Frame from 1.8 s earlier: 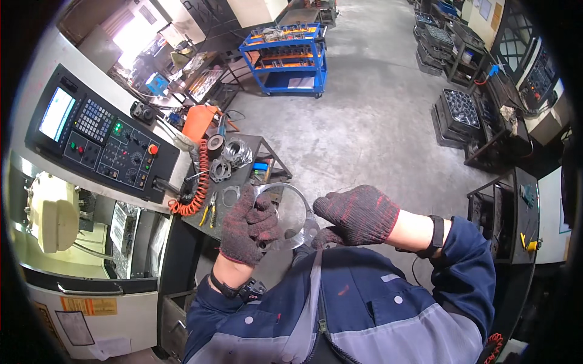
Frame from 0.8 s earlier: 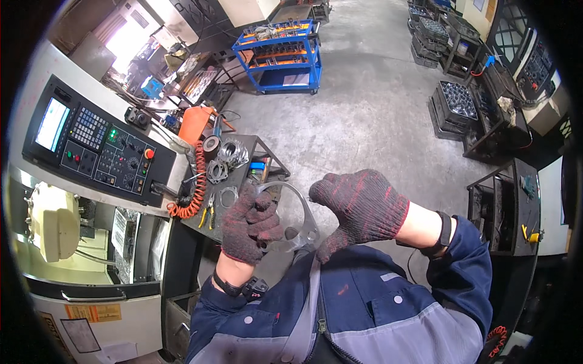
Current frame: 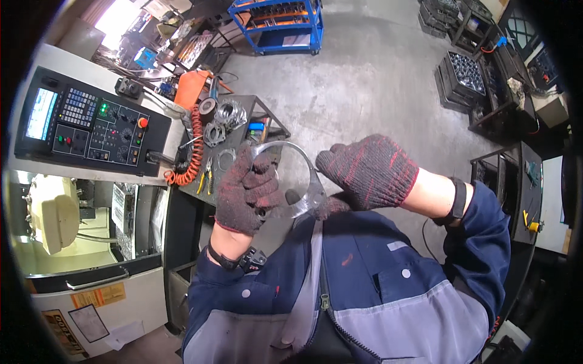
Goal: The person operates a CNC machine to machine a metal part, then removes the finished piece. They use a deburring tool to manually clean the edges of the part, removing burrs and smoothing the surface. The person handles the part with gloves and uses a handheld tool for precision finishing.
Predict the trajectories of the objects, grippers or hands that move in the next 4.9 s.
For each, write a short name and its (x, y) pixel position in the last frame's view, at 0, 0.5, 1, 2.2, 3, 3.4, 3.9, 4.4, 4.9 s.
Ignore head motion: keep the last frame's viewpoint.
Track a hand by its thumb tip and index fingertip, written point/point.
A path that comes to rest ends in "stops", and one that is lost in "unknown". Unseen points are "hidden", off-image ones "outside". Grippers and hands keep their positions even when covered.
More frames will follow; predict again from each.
flat metal ring flange: (286, 179) (284, 176) (285, 182) (283, 177) (276, 171) (271, 168) (260, 158) (277, 165) (282, 176)
blue-handled deburring tool: hidden hidden hidden hidden (334, 171) (335, 161) (331, 142) (302, 161) (301, 179)
left hand: (241, 147)/(252, 167) (237, 144)/(247, 164) (237, 146)/(250, 168) (235, 143)/(250, 162) (223, 138)/(235, 166) (212, 141)/(235, 176) (208, 178)/(247, 157) (287, 191)/(281, 170) (303, 209)/(298, 187)
right hand: (331, 206)/(335, 168) (335, 201)/(340, 179) (327, 224)/(329, 169) (338, 197)/(339, 180) (325, 204)/(325, 177) (317, 176)/(319, 170) (321, 146)/(317, 146) (277, 197)/(290, 157) (283, 215)/(291, 177)

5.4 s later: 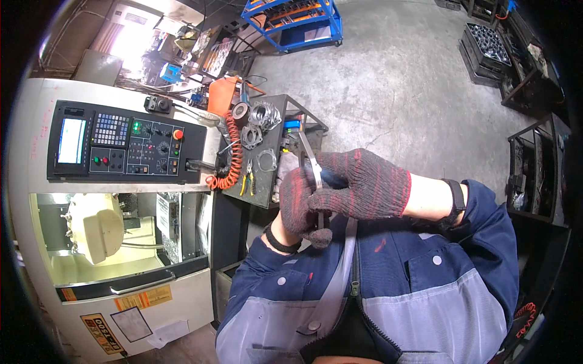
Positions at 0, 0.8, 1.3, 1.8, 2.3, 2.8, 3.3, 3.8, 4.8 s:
flat metal ring flange: (315, 174) (319, 173) (325, 172) (325, 171) (323, 172) (324, 177) (326, 177) (324, 176) (302, 164)
blue-handled deburring tool: (332, 177) (338, 171) (342, 169) (341, 173) (341, 174) (340, 176) (340, 175) (339, 177) (381, 138)
left hand: (333, 209)/(340, 181) (342, 212)/(337, 184) (337, 208)/(335, 188) (335, 209)/(335, 193) (342, 216)/(341, 193) (338, 207)/(336, 181) (343, 218)/(340, 190) (348, 227)/(350, 193) (236, 167)/(278, 184)
right hand: (312, 198)/(313, 182) (323, 209)/(331, 172) (324, 197)/(335, 171) (324, 190)/(331, 172) (320, 191)/(319, 177) (322, 213)/(326, 168) (326, 195)/(335, 175) (323, 190)/(333, 181) (369, 154)/(368, 147)

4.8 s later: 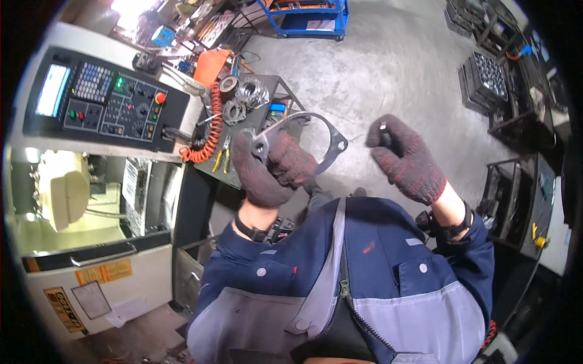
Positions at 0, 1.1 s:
flat metal ring flange: (301, 146) (269, 121)
blue-handled deburring tool: (385, 136) (264, 112)
left hand: (229, 136)/(270, 163) (274, 158)/(271, 146)
right hand: (371, 149)/(370, 142) (243, 152)/(266, 104)

